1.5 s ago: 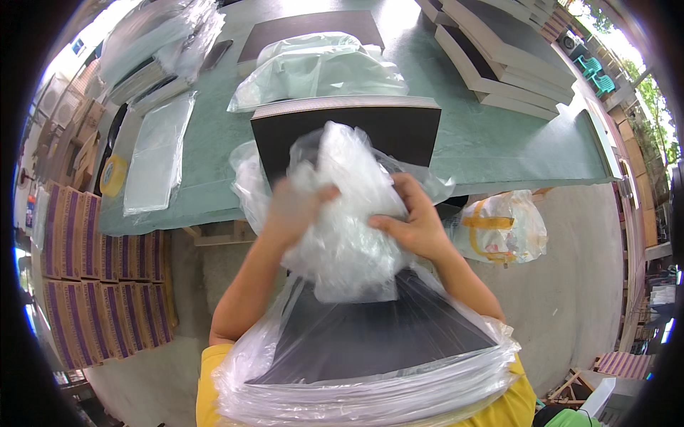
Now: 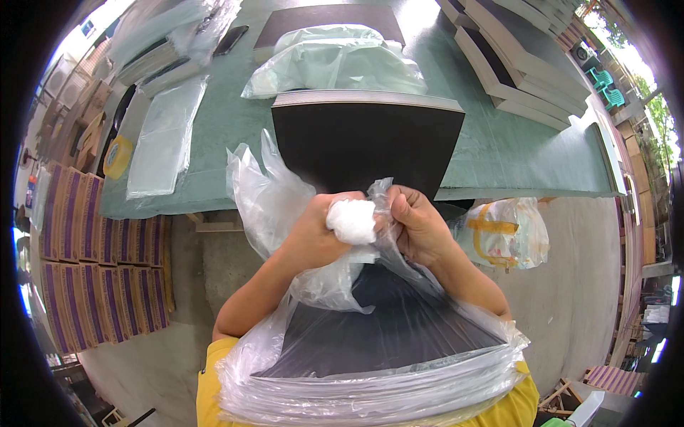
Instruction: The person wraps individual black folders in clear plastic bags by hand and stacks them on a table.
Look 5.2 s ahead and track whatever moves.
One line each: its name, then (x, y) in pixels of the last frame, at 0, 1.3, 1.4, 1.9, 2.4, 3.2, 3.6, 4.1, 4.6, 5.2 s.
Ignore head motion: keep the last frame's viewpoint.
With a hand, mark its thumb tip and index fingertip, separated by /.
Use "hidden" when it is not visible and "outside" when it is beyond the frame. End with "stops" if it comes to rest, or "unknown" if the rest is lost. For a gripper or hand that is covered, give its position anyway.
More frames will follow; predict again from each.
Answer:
bunch of clear plastic bags: (305, 230) (310, 171) (303, 183) (301, 188) (298, 167) (265, 181) (250, 212) (209, 186) (240, 206) (234, 290)
black and white folder: (366, 160) (366, 160) (366, 160) (366, 160) (366, 160) (366, 160) (366, 160) (355, 187) (367, 273) (370, 320)
left hand: (374, 232)/(362, 219) (340, 182)/(353, 167) (345, 223)/(354, 217) (310, 204)/(309, 181) (349, 234)/(357, 219) (287, 245)/(292, 227) (309, 281)/(311, 269) (244, 173)/(268, 120) (272, 274)/(284, 257) (217, 252)/(215, 249)
right hand: (401, 195)/(388, 208) (388, 230)/(368, 218) (439, 228)/(422, 227) (481, 125)/(465, 137) (471, 135)/(464, 123) (451, 245)/(450, 232) (481, 148)/(480, 126) (479, 162)/(458, 121) (439, 256)/(427, 241) (501, 345)/(455, 349)

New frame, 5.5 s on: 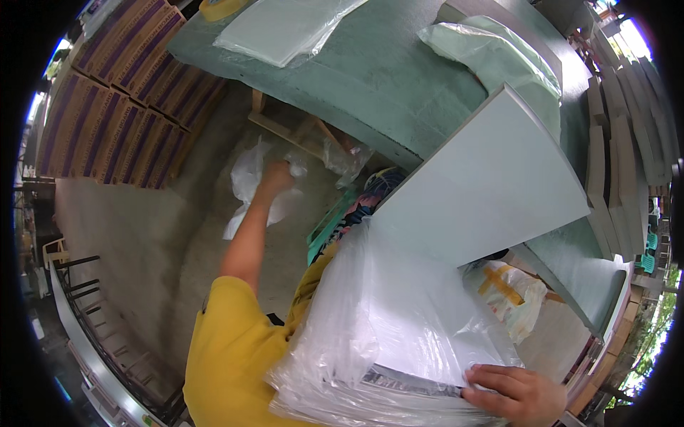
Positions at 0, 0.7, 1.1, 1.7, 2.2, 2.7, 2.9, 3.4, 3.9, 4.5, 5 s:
bunch of clear plastic bags: (256, 187) (299, 178) (301, 177) (305, 176) (305, 163) (354, 193) (359, 189) (361, 185) (366, 196) (392, 202) (428, 220)
stack of unwrapped black and white folders: (492, 187) (516, 167) (529, 157) (469, 129) (497, 185) (481, 186) (493, 178) (494, 182) (526, 194) stops
stack of plastic-wrapped folders: (395, 347) (464, 201) (485, 199) (463, 200) (426, 368) stops
black and white folder: (422, 315) hidden hidden hidden (442, 329) stops
black and white folder: (492, 190) (492, 190) (492, 190) (492, 190) (492, 190) (475, 189) (486, 180) (489, 185) (520, 197) stops
left hand: (290, 181)/(285, 170) (350, 174)/(347, 167) (346, 177)/(343, 172) (306, 174)/(299, 161) (327, 153)/(335, 139) (391, 183)/(392, 168) (393, 179)/(399, 163) (390, 175)/(401, 159) (378, 282)/(399, 280) (329, 92)/(330, 85) (439, 220)/(456, 205)
right hand: outside/(468, 384) (529, 237)/(568, 181) (532, 228)/(550, 185) (515, 261)/(564, 202) (516, 381)/(515, 333) (529, 201)/(527, 196) (540, 202)/(537, 194) (535, 208)/(530, 202) (443, 331)/(430, 289) (475, 253)/(475, 238) (475, 282)/(478, 266)

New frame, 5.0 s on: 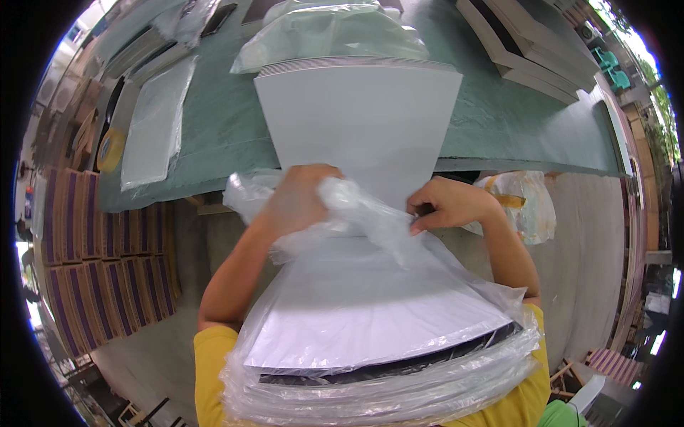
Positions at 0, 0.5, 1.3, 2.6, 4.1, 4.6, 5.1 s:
bunch of clear plastic bags: (326, 211) (307, 191) (327, 166) (282, 178) (304, 158) (225, 198) (192, 162)
black and white folder: (361, 139) (361, 139) (361, 139) (361, 139) (361, 139) (361, 139) (372, 168)
left hand: (336, 206)/(340, 182) (267, 150)/(265, 148) (248, 180)/(249, 167) (395, 230)/(406, 199) (339, 279)/(338, 269) (247, 207)/(252, 185) (245, 129)/(262, 93)
right hand: (417, 233)/(414, 216) (408, 228)/(399, 218) (471, 118)/(430, 139) (495, 135)/(494, 120) (457, 132)/(443, 97) (453, 111)/(453, 85) (500, 147)/(484, 112)

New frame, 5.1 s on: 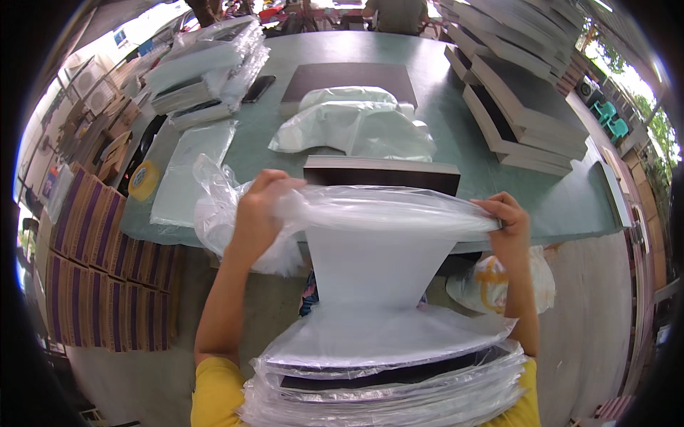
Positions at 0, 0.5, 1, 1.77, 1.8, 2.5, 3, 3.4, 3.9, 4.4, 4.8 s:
bunch of clear plastic bags: (235, 224) (274, 279) (285, 294) (327, 262) (333, 257) (360, 260) (350, 253) (352, 259) (300, 257) (313, 270) (297, 253)
black and white folder: (379, 251) (383, 348) (375, 339) (378, 345) stops
left hand: (281, 206)/(300, 181) (314, 305)/(316, 302) (315, 300)/(311, 295) (386, 229)/(389, 227) (384, 207)/(388, 210) (358, 223)/(365, 213) (408, 267)/(403, 204) (369, 257)/(388, 233) (263, 236)/(262, 230) (337, 267)/(333, 263) (353, 273)/(349, 268)
right hand: (487, 230)/(473, 202) (418, 302)/(414, 303) (423, 295)/(424, 292) (374, 272)/(369, 276) (373, 259)/(368, 264) (410, 263)/(403, 256) (390, 230)/(392, 245) (423, 225)/(418, 234) (433, 260)/(427, 261) (441, 220)/(420, 255) (370, 255)/(376, 264)

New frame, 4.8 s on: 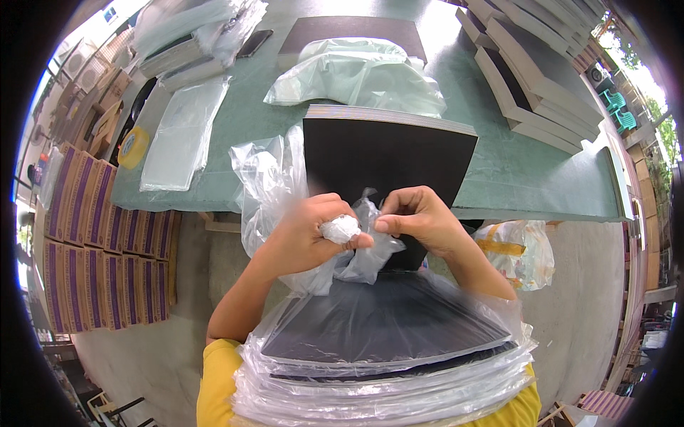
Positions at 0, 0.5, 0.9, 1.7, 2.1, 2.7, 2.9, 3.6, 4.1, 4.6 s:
bunch of clear plastic bags: (294, 213) (292, 193) (286, 208) (255, 175) (268, 209) (253, 145) (270, 184) (269, 268) (296, 226) (356, 238)
black and white folder: (383, 181) (383, 181) (383, 181) (383, 181) (383, 181) (387, 204) (394, 236) (383, 317) stops
left hand: (357, 238)/(353, 231) (289, 169)/(276, 153) (389, 229)/(386, 222) (315, 244)/(312, 239) (327, 285)/(320, 274) (288, 164)/(315, 127) (279, 214)/(284, 170) (298, 251)/(299, 239) (386, 236)/(377, 233) (385, 220)/(385, 211)
right hand: (376, 217)/(382, 227) (421, 194)/(421, 203) (449, 206)/(444, 200) (470, 230)/(457, 202) (485, 152)/(483, 129) (500, 194)/(491, 156) (515, 226)/(502, 197) (467, 244)/(451, 245) (381, 270)/(379, 280) (399, 230)/(392, 205)

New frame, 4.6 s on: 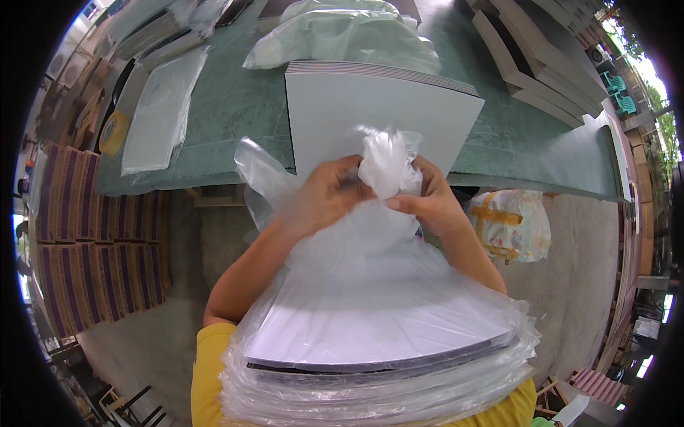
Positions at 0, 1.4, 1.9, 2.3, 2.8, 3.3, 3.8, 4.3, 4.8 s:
bunch of clear plastic bags: (342, 208) (325, 216) (276, 163) (277, 161) (309, 210) (336, 142) (232, 151) (248, 158) (262, 212)
black and white folder: (376, 128) (376, 128) (376, 128) (376, 128) (376, 128) (376, 128) (376, 128) (379, 194) (379, 268)
left hand: (373, 188)/(374, 177) (381, 209)/(372, 205) (297, 135)/(281, 109) (398, 178)/(392, 173) (245, 227)/(269, 237) (339, 248)/(339, 236) (199, 114)/(198, 93) (242, 183)/(263, 148) (304, 238)/(300, 229)
right hand: (389, 198)/(381, 171) (404, 189)/(404, 197) (404, 186)/(408, 191) (445, 157)/(436, 146) (471, 254)/(472, 247) (467, 180)/(463, 167) (443, 166)/(416, 120) (504, 195)/(498, 168) (414, 233)/(413, 227)

